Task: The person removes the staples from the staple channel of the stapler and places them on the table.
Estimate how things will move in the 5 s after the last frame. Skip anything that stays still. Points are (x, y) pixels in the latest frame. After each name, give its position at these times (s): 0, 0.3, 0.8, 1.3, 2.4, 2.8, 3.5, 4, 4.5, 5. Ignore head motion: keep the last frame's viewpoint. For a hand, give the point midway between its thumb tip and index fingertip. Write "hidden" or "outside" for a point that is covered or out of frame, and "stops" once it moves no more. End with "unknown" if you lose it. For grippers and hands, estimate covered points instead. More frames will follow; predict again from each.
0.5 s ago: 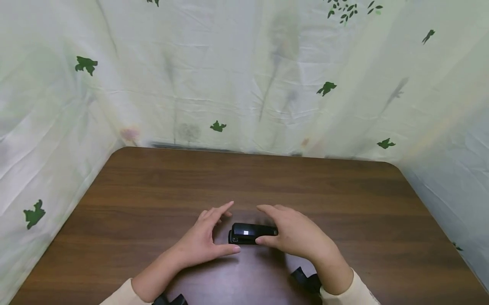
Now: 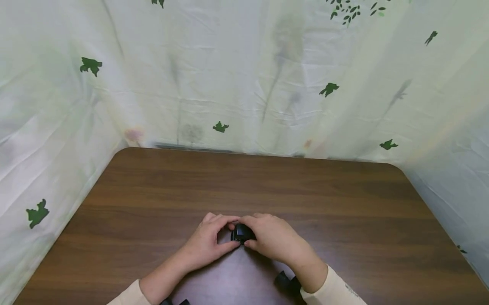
black stapler: (246, 234) (247, 234) (249, 232) (251, 232) (254, 232) (255, 232) (258, 234) (260, 236) stops
right hand: (235, 233) (235, 233) (238, 232) (240, 230) (246, 229) (249, 228) (255, 226) (260, 227) (265, 226) (274, 226)

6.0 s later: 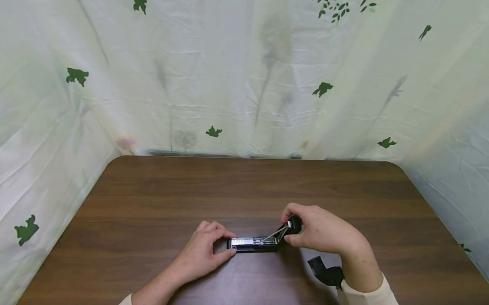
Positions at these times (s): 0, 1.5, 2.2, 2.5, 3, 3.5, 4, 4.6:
black stapler: (263, 243) (270, 242) (260, 244) (251, 246) stops
right hand: (279, 232) (299, 231) (256, 230) (250, 241) (251, 242) (249, 244) stops

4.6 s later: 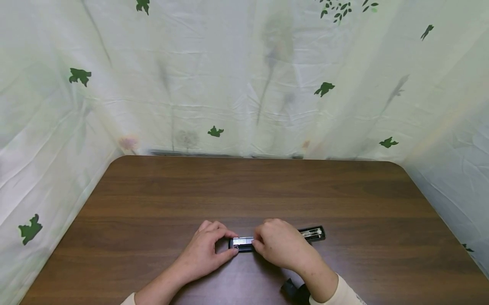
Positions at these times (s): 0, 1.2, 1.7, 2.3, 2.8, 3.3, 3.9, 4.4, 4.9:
short silver staple strip: (249, 241) (248, 240) (248, 240) (248, 239) (248, 240) (247, 239) (248, 243) (246, 265) (246, 265)
right hand: (250, 245) (246, 243) (246, 243) (246, 242) (246, 242) (245, 242) (246, 247) (254, 266) (249, 257)

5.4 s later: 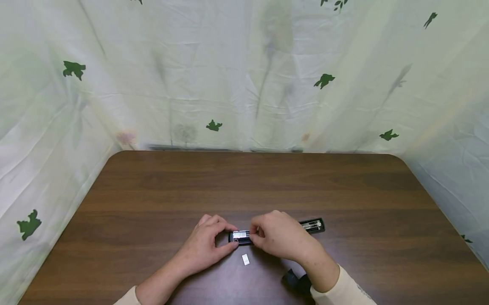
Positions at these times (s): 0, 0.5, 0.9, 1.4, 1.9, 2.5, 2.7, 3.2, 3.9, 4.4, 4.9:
right hand: (245, 238) (243, 235) (244, 232) (241, 233) (242, 235) (240, 240) (240, 239) (238, 235) (235, 235) (237, 231) (241, 230)

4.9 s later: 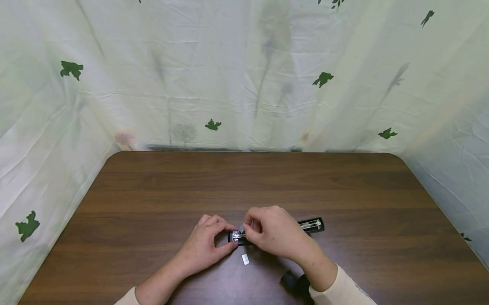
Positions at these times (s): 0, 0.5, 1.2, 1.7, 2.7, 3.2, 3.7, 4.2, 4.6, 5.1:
longer silver staple strip: (243, 228) (248, 245) (251, 253) (253, 253) (253, 256) (256, 255) (257, 255) (257, 256) (260, 260) (260, 260)
right hand: (241, 230) (245, 242) (251, 251) (252, 253) (252, 254) (252, 250) stops

